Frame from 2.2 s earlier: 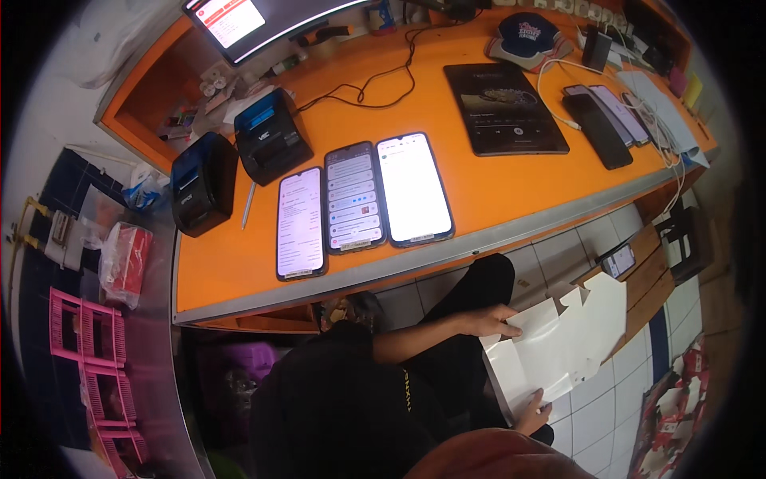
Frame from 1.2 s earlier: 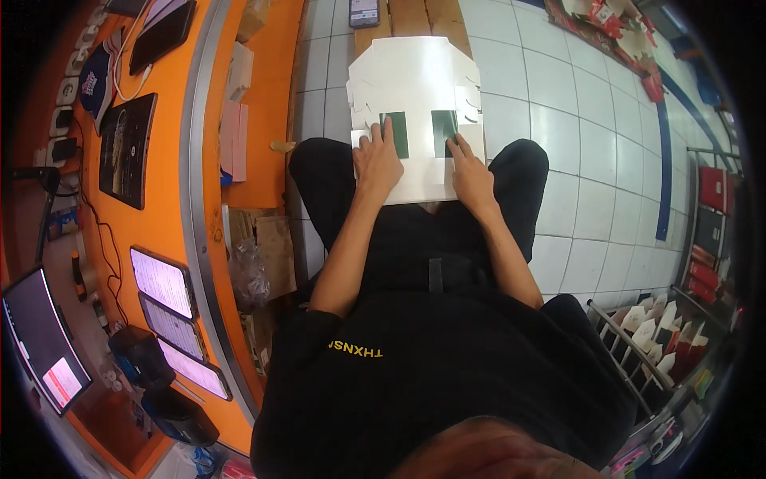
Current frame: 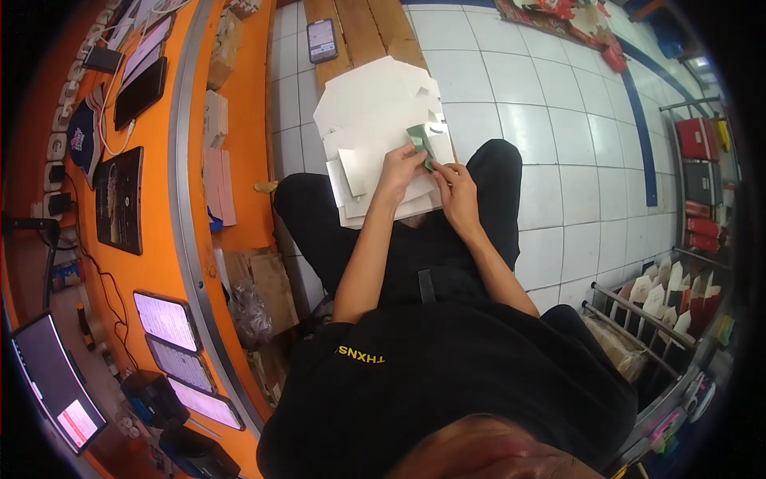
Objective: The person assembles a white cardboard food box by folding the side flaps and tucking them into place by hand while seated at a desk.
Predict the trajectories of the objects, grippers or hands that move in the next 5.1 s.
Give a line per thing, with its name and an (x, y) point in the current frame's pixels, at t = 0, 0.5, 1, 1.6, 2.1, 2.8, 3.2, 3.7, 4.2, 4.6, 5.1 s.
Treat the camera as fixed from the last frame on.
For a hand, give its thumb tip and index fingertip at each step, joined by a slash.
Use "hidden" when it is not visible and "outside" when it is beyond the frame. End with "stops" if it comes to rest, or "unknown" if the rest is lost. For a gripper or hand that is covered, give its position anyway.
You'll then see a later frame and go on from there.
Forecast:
white cardboard food box: (381, 138) (380, 139) (375, 137) (361, 129) (382, 122) (399, 139) (402, 146) (385, 141) (384, 145) (379, 156) hidden
left hand: (425, 151)/(427, 145) (420, 165)/(424, 155) (361, 160)/(364, 157) (375, 148)/(371, 147) (372, 154)/(379, 155) (359, 156)/(358, 158) (369, 162)/(365, 165) (414, 156)/(403, 155) (418, 148)/(420, 155) (386, 171)/(397, 172) (318, 167)/(323, 160)
right hand: (438, 173)/(435, 164) (433, 165)/(438, 161) (445, 163)/(445, 154) (401, 184)/(409, 183) (402, 183)/(407, 181) (377, 184)/(375, 170) (397, 162)/(402, 144) (439, 120)/(441, 125) (425, 146)/(429, 149) (418, 160)/(409, 150) (493, 48)/(514, 44)

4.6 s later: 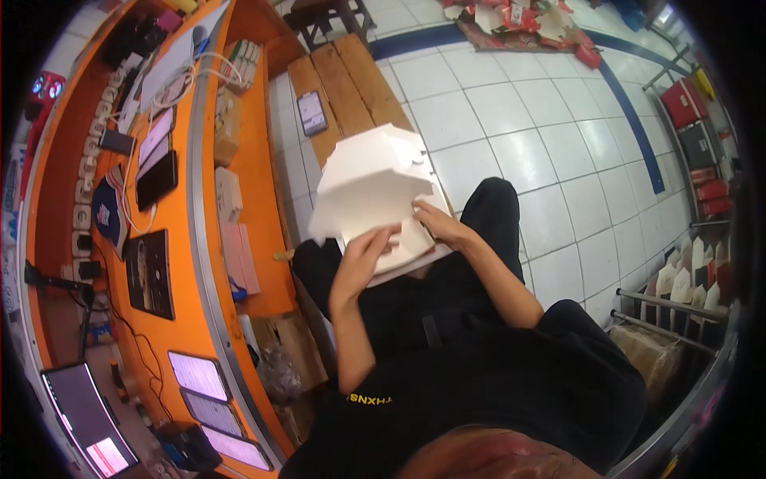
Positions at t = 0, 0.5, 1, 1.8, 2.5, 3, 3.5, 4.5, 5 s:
white cardboard food box: (377, 150) (377, 150) (384, 204) (383, 206) (381, 206) (377, 206) (372, 209) (363, 211) (346, 209)
left hand: (381, 232)/(394, 231) (322, 237)/(327, 229) (371, 250)/(337, 242) (376, 257)/(366, 230) (413, 212)/(403, 208) (413, 204)/(416, 199) (422, 210)/(424, 205) (370, 225)/(372, 222) (378, 211)/(376, 211)
right hand: (415, 215)/(406, 206) (465, 88)/(485, 77) (434, 225)/(447, 198) (430, 240)/(423, 217) (438, 234)/(425, 215) (450, 224)/(457, 213) (437, 223)/(440, 219) (441, 216)/(440, 204) (403, 246)/(408, 242)

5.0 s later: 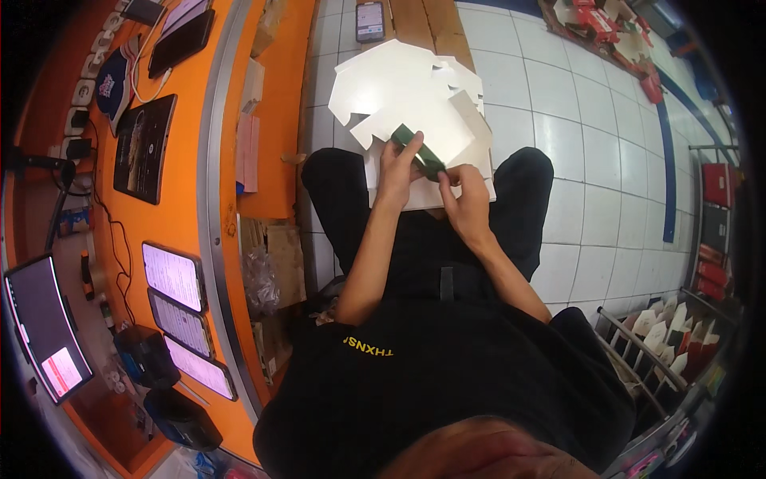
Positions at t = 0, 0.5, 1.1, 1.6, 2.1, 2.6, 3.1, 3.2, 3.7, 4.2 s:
white cardboard food box: (409, 114) (442, 127) (468, 138) (455, 127) (439, 133) (444, 132) hidden hidden hidden hidden
white cardboard food box: hidden hidden (427, 68) (427, 68) (427, 68) (427, 68) (427, 68) (427, 68) (424, 128) (421, 125)
left hand: (421, 135)/(416, 136) (384, 128)/(395, 134) (417, 157)/(414, 153) (396, 149)/(389, 143) (448, 145)/(445, 150) (431, 148)/(439, 150) (345, 146)/(354, 141) (369, 150)/(356, 145) (398, 178)/(377, 150) (392, 185)/(391, 152)
right hand: (438, 179)/(444, 177) (435, 185)/(438, 177) (421, 171)/(421, 152) (483, 113)/(487, 116) (459, 137)/(461, 143) (454, 148)/(447, 138) (554, 41)/(578, 40) (520, 87)/(545, 82) (473, 172)/(483, 148) (458, 176)/(467, 147)

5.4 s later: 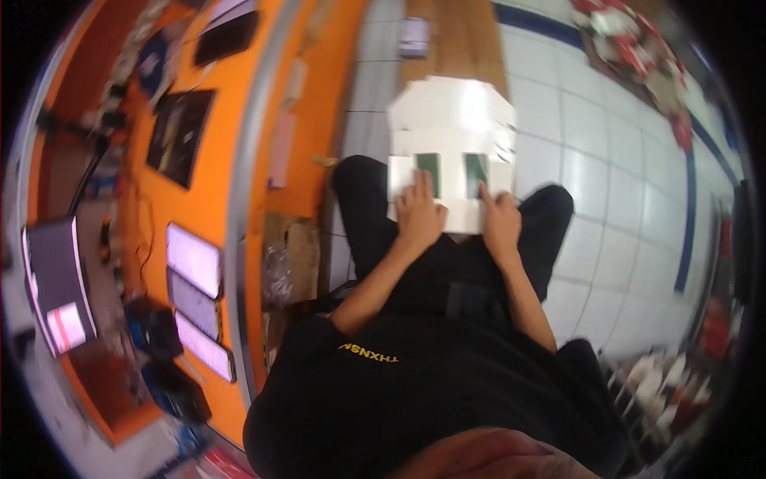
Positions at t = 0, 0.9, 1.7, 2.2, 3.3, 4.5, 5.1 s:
white cardboard food box: (451, 153) (454, 159) (453, 155) (447, 146) (458, 140) (457, 160) (439, 157)
left hand: (440, 207)/(423, 173) (479, 167)/(472, 169) (474, 179)/(475, 169) (399, 154)/(394, 156) (451, 168)/(451, 167) (422, 169)/(414, 170) (473, 172)/(473, 179)
right hand: (493, 208)/(485, 186) (496, 215)/(522, 197) (480, 191)/(481, 186) (495, 188)/(496, 180) (458, 193)/(464, 195) (512, 142)/(524, 141) (481, 165)/(486, 172)

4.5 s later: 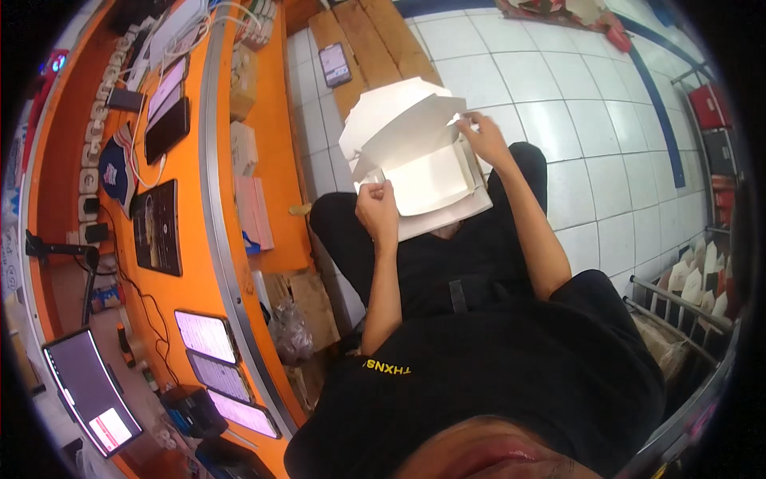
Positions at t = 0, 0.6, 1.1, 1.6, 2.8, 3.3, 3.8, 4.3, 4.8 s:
white cardboard food box: (416, 162) (399, 165) (401, 172) outside hidden hidden hidden hidden hidden
white cardboard food box: (385, 104) (385, 104) (385, 104) (385, 104) (398, 156) stops
left hand: (387, 183)/(379, 187) (434, 166)/(438, 172) (404, 191)/(411, 185) (337, 191)/(334, 185) (391, 224)/(386, 190) (394, 223)/(390, 188) (404, 232)/(391, 207) (446, 163)/(443, 171) (448, 167)/(452, 162)
right hand: (458, 122)/(470, 116) (439, 156)/(447, 161) (437, 167)/(429, 156) (506, 38)/(517, 31) (469, 197)/(456, 165) (468, 197)/(448, 169) (463, 194)/(449, 164) (468, 191)/(468, 161) (463, 183)/(462, 176)

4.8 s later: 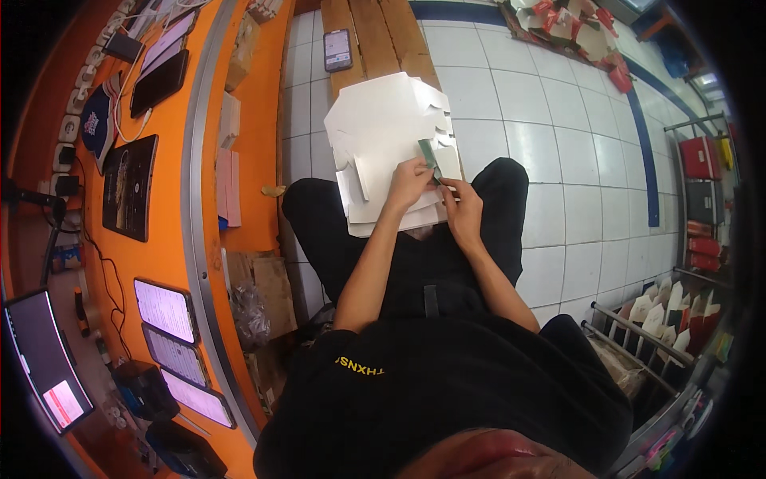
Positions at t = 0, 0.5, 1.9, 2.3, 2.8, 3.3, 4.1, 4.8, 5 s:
white cardboard food box: (390, 150) (389, 146) (385, 134) (383, 153) (399, 161) (411, 162) (388, 163) (414, 197) outside
left hand: (432, 169)/(436, 166) (376, 167)/(373, 152) (397, 165)/(395, 167) (345, 158)/(351, 167) (355, 167)/(358, 170) (371, 180)/(365, 177) (420, 169)/(421, 176) (317, 200)/(341, 194) (296, 183)/(313, 171)
right hand: (444, 187)/(444, 181) (438, 177)/(445, 169) (411, 186)/(416, 185) (391, 204)/(392, 199) (378, 201)/(376, 183) (394, 178)/(401, 163) (427, 159)/(431, 163) (441, 153)/(431, 153) (520, 19)/(529, 24)

